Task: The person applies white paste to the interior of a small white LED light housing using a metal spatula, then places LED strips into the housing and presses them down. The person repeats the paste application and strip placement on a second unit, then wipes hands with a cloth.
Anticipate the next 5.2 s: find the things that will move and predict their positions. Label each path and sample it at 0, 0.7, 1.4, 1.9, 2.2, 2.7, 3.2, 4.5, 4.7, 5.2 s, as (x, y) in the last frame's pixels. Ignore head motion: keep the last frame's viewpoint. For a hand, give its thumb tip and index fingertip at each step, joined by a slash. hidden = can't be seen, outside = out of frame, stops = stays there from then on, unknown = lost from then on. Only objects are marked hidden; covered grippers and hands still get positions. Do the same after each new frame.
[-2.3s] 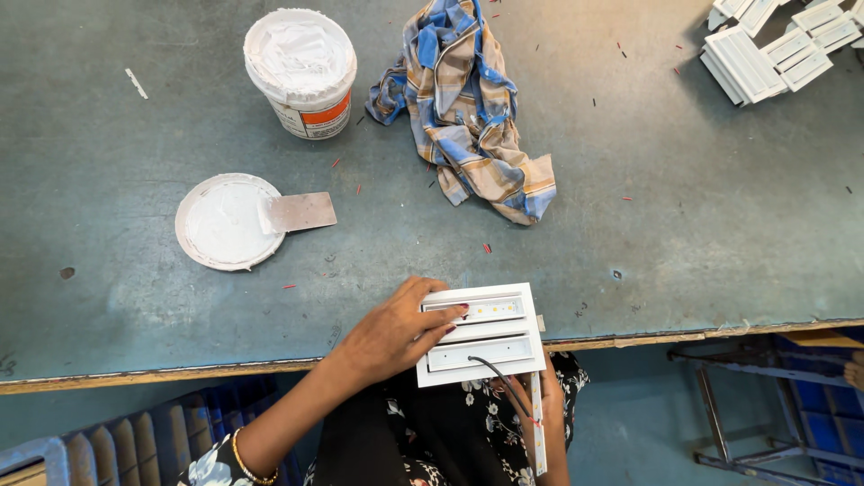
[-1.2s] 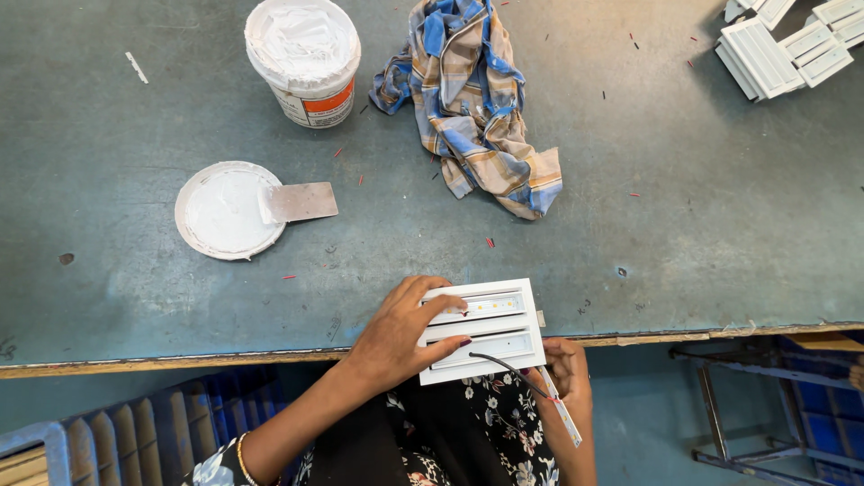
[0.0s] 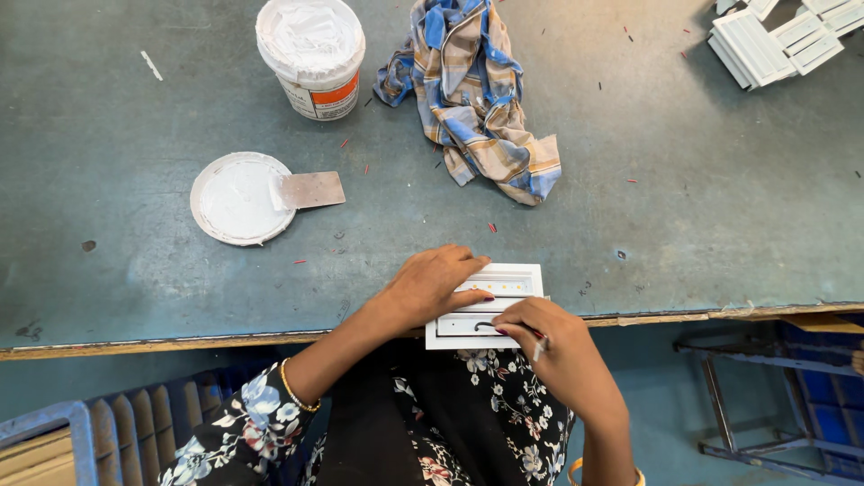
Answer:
white LED light housing: (485, 306) (485, 309) (505, 324) (505, 318) (506, 316) (504, 313) (493, 315) (478, 289) (477, 292) (474, 273)
white LED strip with wire: (540, 347) (524, 315) (538, 359) (535, 342) (520, 341) (512, 310) (502, 326) (482, 297) (491, 304) (481, 289)
left hand: (486, 298)/(486, 259) (465, 369)/(481, 253) (478, 371)/(514, 258) (478, 371)/(513, 254) (478, 368)/(508, 249) (478, 363)/(503, 242) (470, 371)/(493, 249) (457, 344)/(479, 238) (455, 341)/(476, 242) (461, 311)/(454, 278)
right hand: (503, 328)/(501, 321) (505, 315)/(500, 304) (528, 353)/(503, 339) (510, 350)/(516, 330) (520, 357)/(526, 333) (520, 326)/(527, 308) (522, 336)/(504, 319) (494, 305)/(480, 298) (497, 309)/(487, 301) (502, 301)/(482, 278)

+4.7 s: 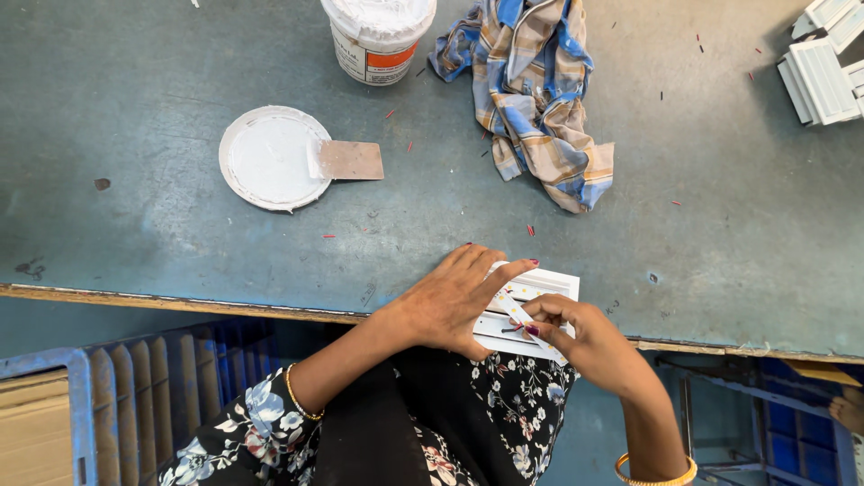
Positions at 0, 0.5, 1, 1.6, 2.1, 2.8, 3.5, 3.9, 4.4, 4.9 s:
white LED light housing: (518, 312) (519, 291) (517, 289) (505, 287) (482, 276) (478, 275) (486, 275) (487, 276) (487, 273) (494, 279)
white LED strip with wire: (527, 323) (524, 310) (523, 302) (510, 306) (492, 296) (483, 296) hidden hidden hidden hidden
flat metal spatula: (347, 161) (347, 161) (347, 161) (347, 161) (330, 115) outside outside outside outside outside
left hand: (484, 356)/(529, 260) (499, 329)/(496, 293) (493, 318)/(497, 297) (475, 315)/(479, 296) (459, 302)/(464, 286) (475, 286)/(472, 268) (484, 268)/(483, 269) (489, 273)/(487, 274) (493, 272)/(489, 268) (495, 277)/(495, 273)
right hand: (532, 330)/(521, 319) (543, 325)/(527, 300) (520, 329)/(561, 271) (363, 173)/(355, 124) (310, 114)/(322, 104) outside outside outside outside outside

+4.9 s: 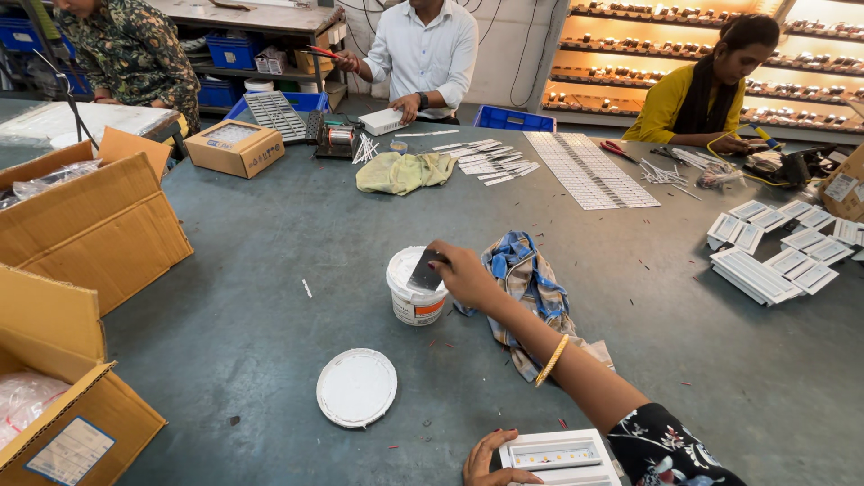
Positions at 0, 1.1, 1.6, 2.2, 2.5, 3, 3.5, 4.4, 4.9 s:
white LED light housing: (558, 466) (558, 455) (560, 458) (568, 473) outside (596, 485) stops
flat metal spatula: (428, 270) (431, 268) (424, 270) (454, 279) (542, 348) outside outside stops
left hand: (558, 463)/(556, 460) (558, 441)/(537, 392) (562, 447)/(555, 452) (570, 478)/(565, 463) outside outside outside outside outside
right hand: (427, 259)/(422, 249) (432, 259)/(427, 252) (422, 262)/(411, 248) (455, 262)/(459, 253) (566, 349)/(556, 328) outside outside outside outside

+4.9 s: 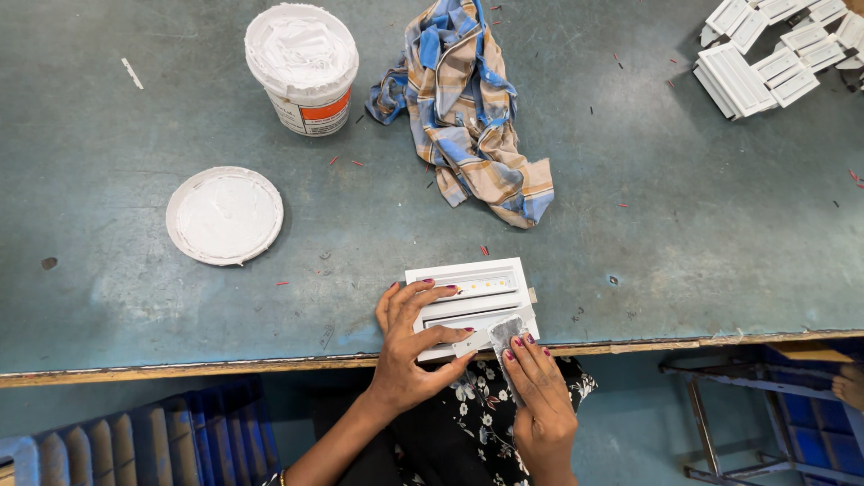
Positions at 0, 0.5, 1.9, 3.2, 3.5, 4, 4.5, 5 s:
flat metal spatula: (510, 346) (512, 347) (522, 343) (540, 345) (538, 341) (545, 350) (546, 347) (506, 364)
right hand: (530, 386)/(508, 350) (537, 391)/(514, 354) (555, 376)/(529, 344) (574, 380)/(547, 345) (570, 381)/(542, 341) (576, 387)/(553, 352) (576, 387)/(551, 349) (532, 395)/(514, 371)

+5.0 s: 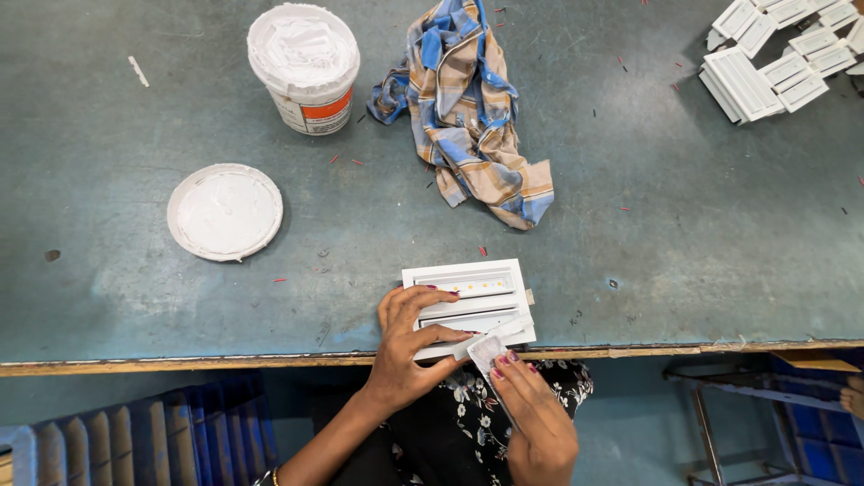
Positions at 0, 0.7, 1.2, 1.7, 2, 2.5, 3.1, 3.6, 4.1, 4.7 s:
flat metal spatula: (493, 363) (479, 364) (481, 364) (484, 368) (485, 373) (476, 372) (488, 380) (504, 359) (532, 363) (534, 351)
right hand: (519, 395)/(500, 370) (500, 401)/(481, 372) (511, 412)/(483, 377) (515, 419)/(485, 378) (516, 418)/(491, 383) (507, 417)/(479, 381) (517, 413)/(494, 386) (533, 411)/(506, 366) (559, 399)/(541, 366) (560, 393)/(537, 354)

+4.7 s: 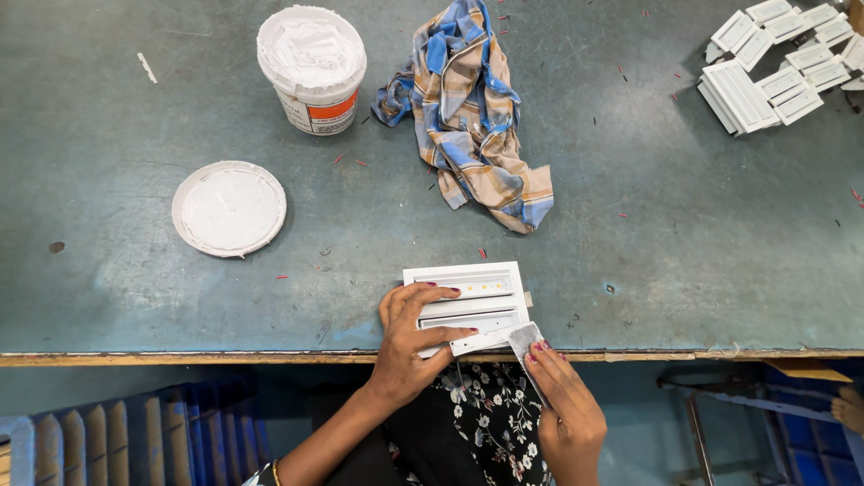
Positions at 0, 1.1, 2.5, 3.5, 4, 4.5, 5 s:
flat metal spatula: (531, 351) (503, 356) (570, 358) (540, 360) (533, 369) (536, 375) (555, 365)
right hand: (555, 394)/(533, 354) (515, 388)/(504, 360) (577, 380)/(581, 352) (554, 374)/(542, 362) (550, 380)/(541, 374) (555, 384)/(548, 380) (560, 383)/(570, 375)

